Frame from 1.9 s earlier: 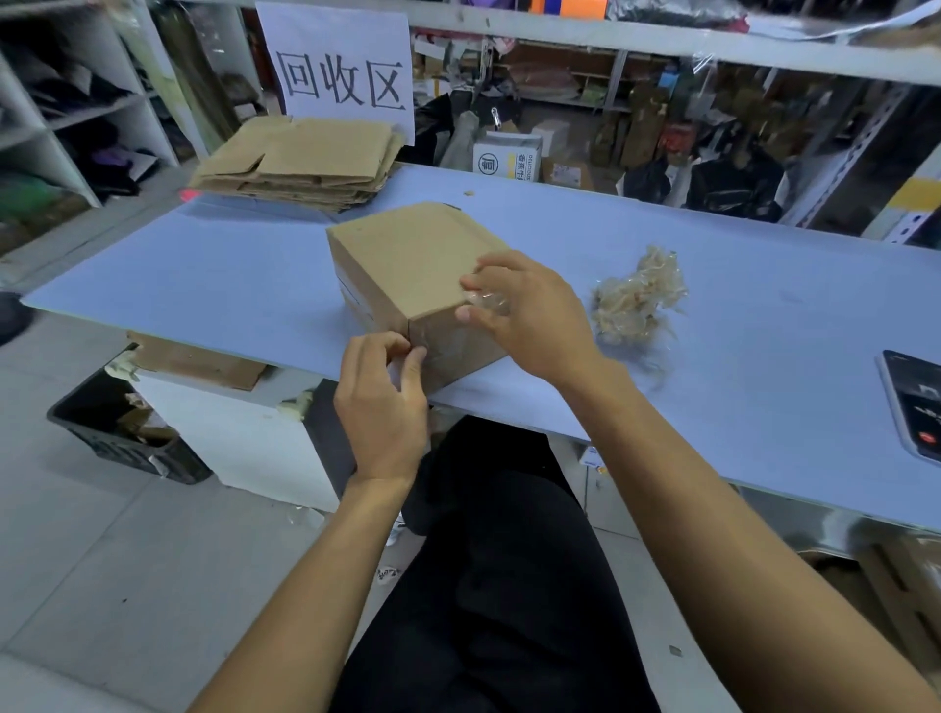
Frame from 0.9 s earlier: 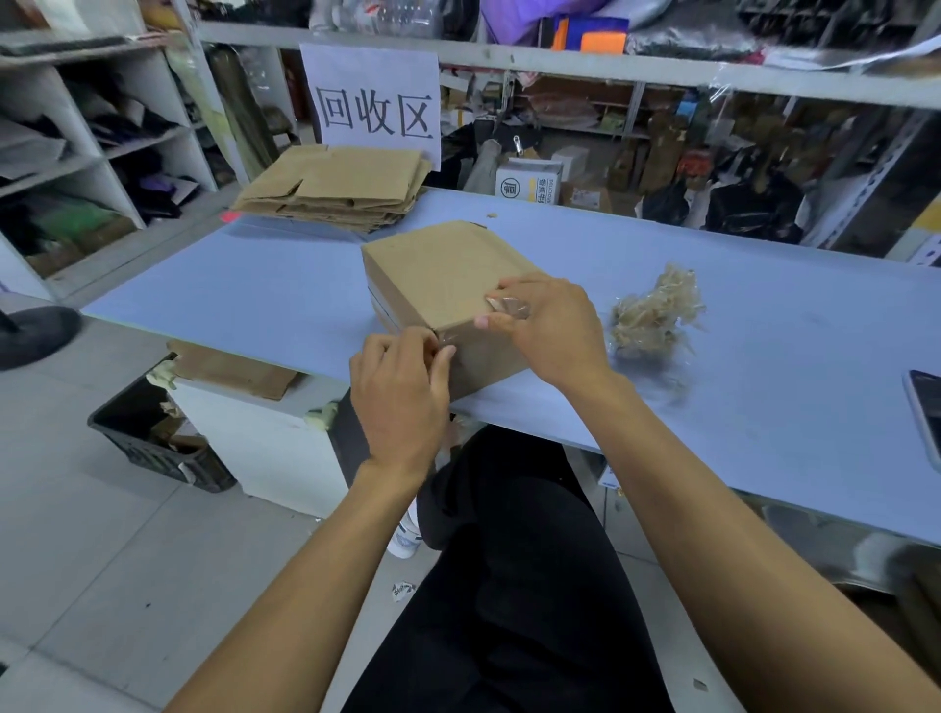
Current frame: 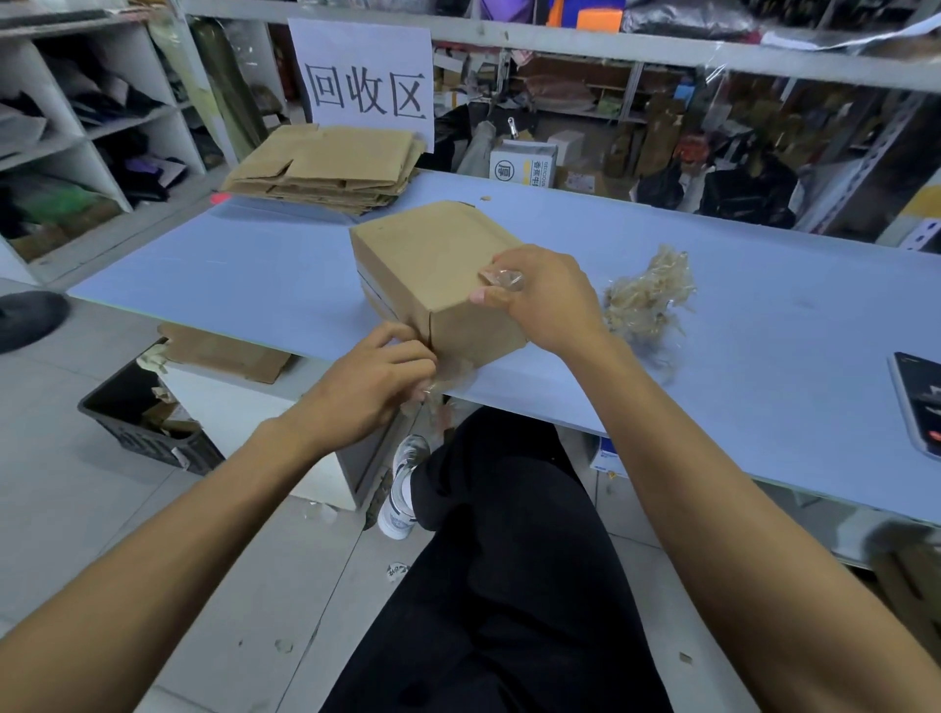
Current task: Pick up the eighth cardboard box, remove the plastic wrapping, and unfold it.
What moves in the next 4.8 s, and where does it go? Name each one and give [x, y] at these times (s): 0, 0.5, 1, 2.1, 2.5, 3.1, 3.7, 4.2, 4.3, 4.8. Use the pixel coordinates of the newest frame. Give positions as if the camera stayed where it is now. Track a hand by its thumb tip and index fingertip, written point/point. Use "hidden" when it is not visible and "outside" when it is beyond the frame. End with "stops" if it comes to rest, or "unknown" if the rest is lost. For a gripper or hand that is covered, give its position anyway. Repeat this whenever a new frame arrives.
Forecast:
brown cardboard box: [438, 282] [434, 277] [454, 261] [486, 247] [487, 244] [487, 253] [506, 254] [489, 264] stops
strip of clear plastic tape: [438, 382] [427, 361] [461, 300] [501, 278] [514, 277] [540, 264] [494, 245] [445, 200] [472, 198] [411, 203]
left hand: [408, 374]/[410, 390] [429, 347]/[403, 362] [446, 302]/[442, 279] [503, 274]/[506, 242] [493, 258]/[519, 241] [536, 256]/[550, 249] [491, 282]/[495, 284] [421, 175]/[433, 168] [460, 192]/[469, 179] [378, 185]/[386, 207]
right hand: [468, 289]/[483, 278] [420, 307]/[482, 285] [506, 233]/[533, 274] [515, 257]/[534, 198] [527, 238]/[538, 191] [542, 227]/[547, 197] [566, 215]/[564, 199] [496, 224]/[547, 233] [478, 248]/[536, 222] [488, 261]/[511, 217]

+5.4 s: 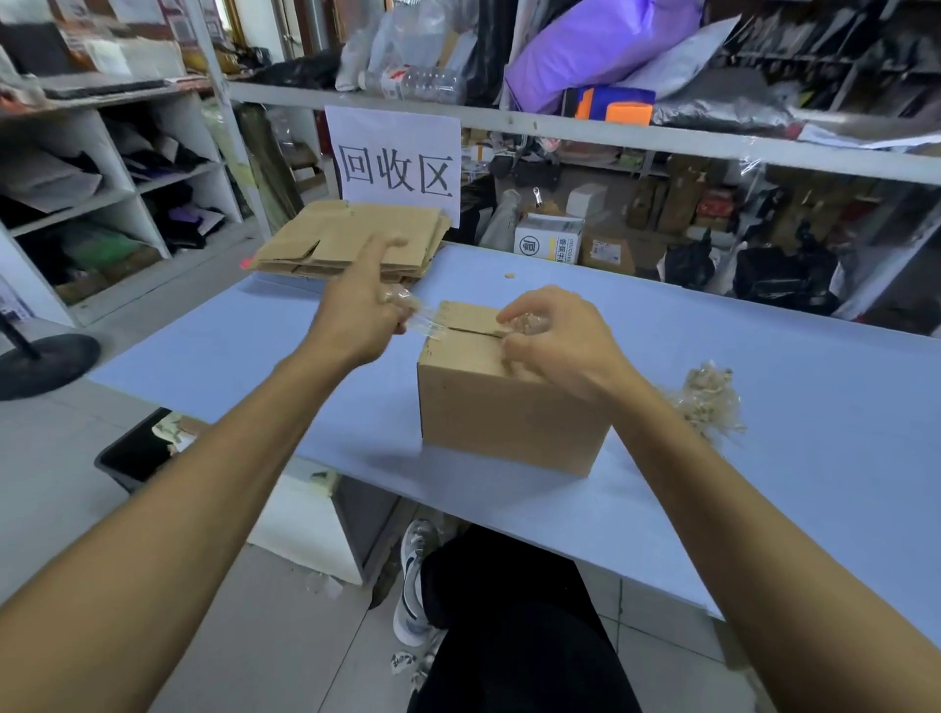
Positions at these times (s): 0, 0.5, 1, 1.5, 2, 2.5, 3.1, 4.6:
brown cardboard box: [515, 390] [517, 395] [515, 391] [528, 396] [545, 415] [544, 417] [505, 369] [495, 300]
strip of clear plastic tape: [412, 312] [458, 333] [281, 341] [507, 304] [677, 415] hidden hidden hidden
left hand: [396, 304]/[409, 257] [455, 323]/[450, 287] [251, 335]/[274, 328] [505, 293]/[504, 298] [605, 354]/[595, 342] [551, 312]/[540, 287] [485, 337]/[416, 307] [485, 313]/[418, 312]
right hand: [508, 338]/[498, 320] [472, 314]/[474, 311] [471, 317]/[470, 318] [509, 311]/[509, 267] [668, 408]/[675, 402] [600, 379]/[615, 330] [534, 339]/[606, 335] [582, 345]/[590, 292]

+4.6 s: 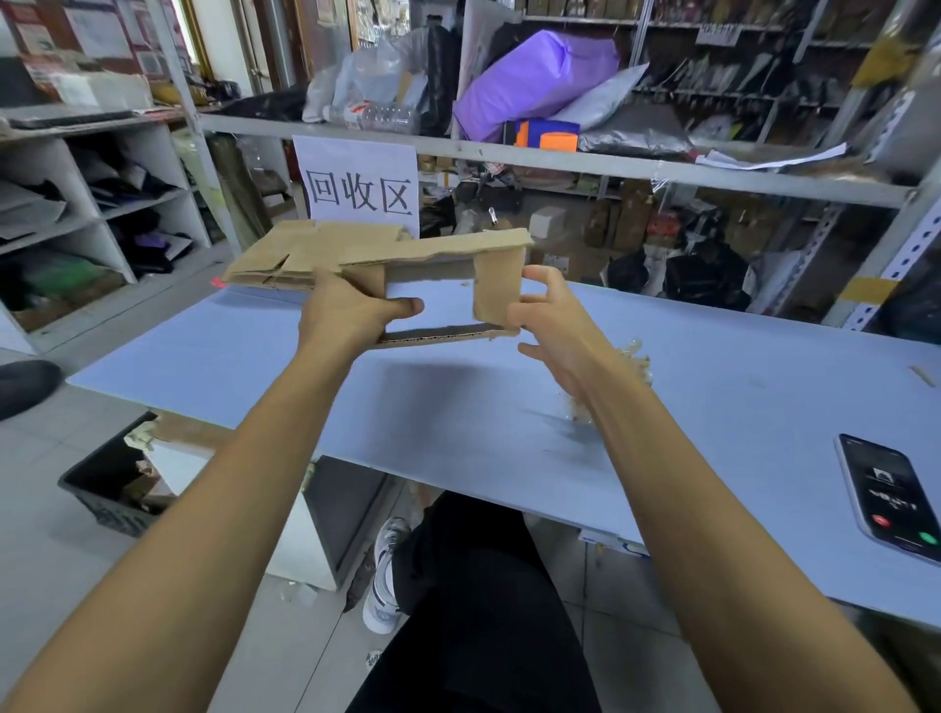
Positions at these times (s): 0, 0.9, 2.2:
brown cardboard box: [434, 287] [469, 309] [319, 216]
left hand: [424, 296]/[373, 302] [400, 290]/[425, 289] [272, 250]/[266, 226]
right hand: [504, 320]/[512, 279] [566, 249]/[554, 271] [361, 241]/[373, 237]

